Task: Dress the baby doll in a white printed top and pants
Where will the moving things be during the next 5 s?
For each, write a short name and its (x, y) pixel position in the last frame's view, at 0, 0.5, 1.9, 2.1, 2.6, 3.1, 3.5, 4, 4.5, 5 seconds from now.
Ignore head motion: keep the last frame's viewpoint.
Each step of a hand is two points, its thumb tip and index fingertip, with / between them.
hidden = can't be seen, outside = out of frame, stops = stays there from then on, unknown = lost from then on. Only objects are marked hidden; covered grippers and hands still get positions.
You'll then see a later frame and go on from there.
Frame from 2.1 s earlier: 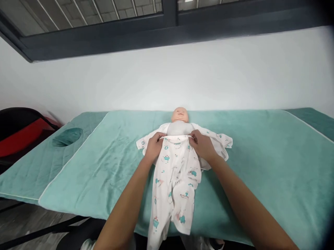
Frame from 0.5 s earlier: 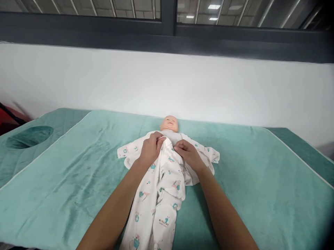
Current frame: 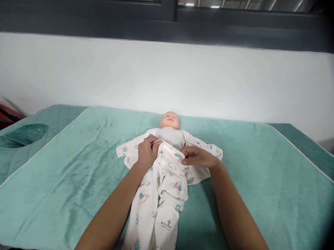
white printed baby pants: (161, 189) (161, 186) (167, 183) (167, 182) (168, 183) (168, 184) (169, 186) (166, 184) (167, 184) (168, 178)
left hand: (159, 140)/(156, 144) (158, 141)/(154, 145) (148, 159)/(153, 155) (149, 162)/(154, 156) (153, 153)/(149, 152) (152, 154)/(150, 149) (153, 153)/(149, 148) (148, 148)/(149, 147) (155, 143)/(155, 141) (153, 132)/(153, 134)
right hand: (182, 161)/(185, 161) (183, 150)/(186, 153) (184, 144)/(188, 151) (186, 154)/(187, 154) (184, 151)/(188, 150) (182, 152)/(188, 148) (183, 149)/(189, 148) (185, 150)/(185, 147) (183, 140)/(180, 140) (181, 131)/(182, 137)

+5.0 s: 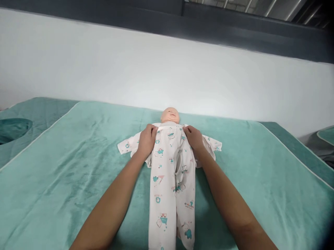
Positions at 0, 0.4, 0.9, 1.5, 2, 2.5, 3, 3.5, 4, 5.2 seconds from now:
white printed baby pants: (173, 174) (172, 172) (172, 170) (174, 174) (178, 182) (178, 186) (176, 172) (178, 176) (178, 177) (180, 190)
left hand: (157, 128)/(156, 131) (160, 131)/(159, 132) (155, 132)/(156, 130) (155, 197)/(153, 196) (164, 249)/(168, 233) (145, 243)/(157, 231) (158, 166)/(161, 163) (165, 173)/(168, 166) unknown
right hand: (184, 128)/(184, 133) (182, 128)/(178, 126) (183, 128)/(182, 127) (187, 236)/(192, 224) outside (215, 208)/(211, 202) (184, 164)/(181, 155) (184, 178)/(179, 166) (181, 186)/(177, 171) (216, 165)/(214, 158)

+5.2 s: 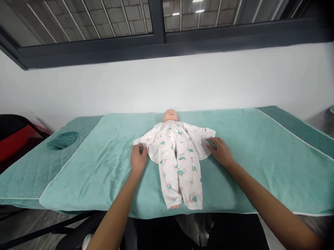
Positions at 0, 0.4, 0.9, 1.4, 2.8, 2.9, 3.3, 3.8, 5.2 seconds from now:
white printed baby top: (192, 139) (191, 138) (190, 139) (177, 137) (179, 135) (177, 135) (173, 136) stops
left hand: (147, 149)/(146, 146) (147, 146)/(147, 147) (145, 146)/(144, 148) (140, 146)/(140, 147) (172, 136)/(176, 133) (163, 130)/(165, 128) (168, 118)/(170, 116) (170, 119)/(171, 119) (172, 119)/(171, 119)
right hand: (207, 146)/(207, 142) (200, 141)/(202, 137) (195, 133)/(201, 138) (193, 135)/(189, 139) (189, 133)/(188, 136) (189, 132)/(188, 135) (172, 124)/(179, 127) (175, 117)/(175, 121) (172, 123)/(171, 123)

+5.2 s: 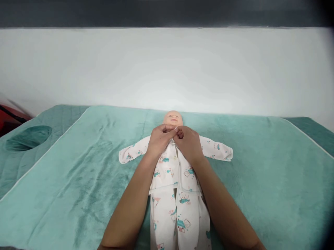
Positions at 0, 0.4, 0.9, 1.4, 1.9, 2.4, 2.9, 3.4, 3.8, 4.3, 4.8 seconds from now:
white printed baby pants: (177, 203) (177, 203) (177, 203) (177, 203) (177, 203) (177, 203) (177, 203) (177, 203) (177, 203) (179, 213) (179, 221)
white printed baby top: (176, 162) (176, 162) (176, 162) (177, 161) (177, 156) (176, 157) (177, 159) (176, 159) (177, 167) stops
left hand: (179, 130)/(177, 130) (174, 132)/(175, 128) (176, 132)/(176, 127) (176, 128)/(177, 127) (150, 128)/(151, 122) (136, 156)/(130, 144) (116, 156)/(117, 147) (131, 158)/(130, 144) (150, 208)/(147, 198) outside outside
right hand: (177, 135)/(175, 134) (175, 138)/(175, 131) (179, 135)/(176, 131) (178, 131)/(177, 130) (200, 125)/(199, 126) (205, 136)/(208, 131) (232, 146)/(232, 144) (223, 151)/(222, 144) (212, 220)/(213, 211) outside outside

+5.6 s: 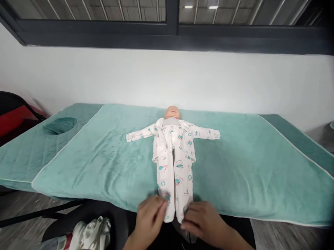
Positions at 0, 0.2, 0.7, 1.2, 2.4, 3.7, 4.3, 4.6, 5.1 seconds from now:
left hand: (164, 201)/(169, 200) (155, 157)/(156, 156) (175, 150)/(180, 150) (168, 119)/(168, 121) (174, 116)/(173, 119) (164, 115)/(165, 113) (146, 145)/(145, 142) (169, 195)/(163, 188) (163, 219)/(169, 212)
right hand: (183, 223)/(187, 222) (191, 164)/(193, 163) (180, 139)/(181, 142) (177, 122)/(180, 125) (174, 120)/(174, 122) (184, 119)/(182, 117) (190, 162)/(194, 164) (183, 207)/(188, 214) (190, 216)/(199, 227)

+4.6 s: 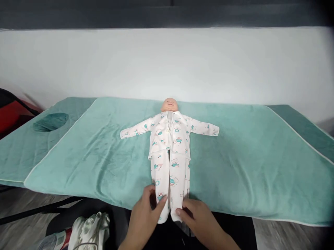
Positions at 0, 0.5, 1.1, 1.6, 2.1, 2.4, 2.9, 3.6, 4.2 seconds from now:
left hand: (164, 196)/(159, 188) (157, 223)/(163, 216) (161, 226)/(168, 216) (166, 203)/(171, 196) (161, 210)/(168, 203) (155, 198)/(161, 191) (162, 189)/(167, 184) (166, 126)/(169, 125) (163, 127)/(161, 127)
right hand: (180, 209)/(184, 216) (187, 218)/(196, 229) (184, 218)/(190, 226) (182, 207)/(188, 219) (181, 212)/(192, 223) (186, 200)/(195, 211) (180, 194)/(186, 202) (169, 126)/(171, 125) (168, 125)/(170, 125)

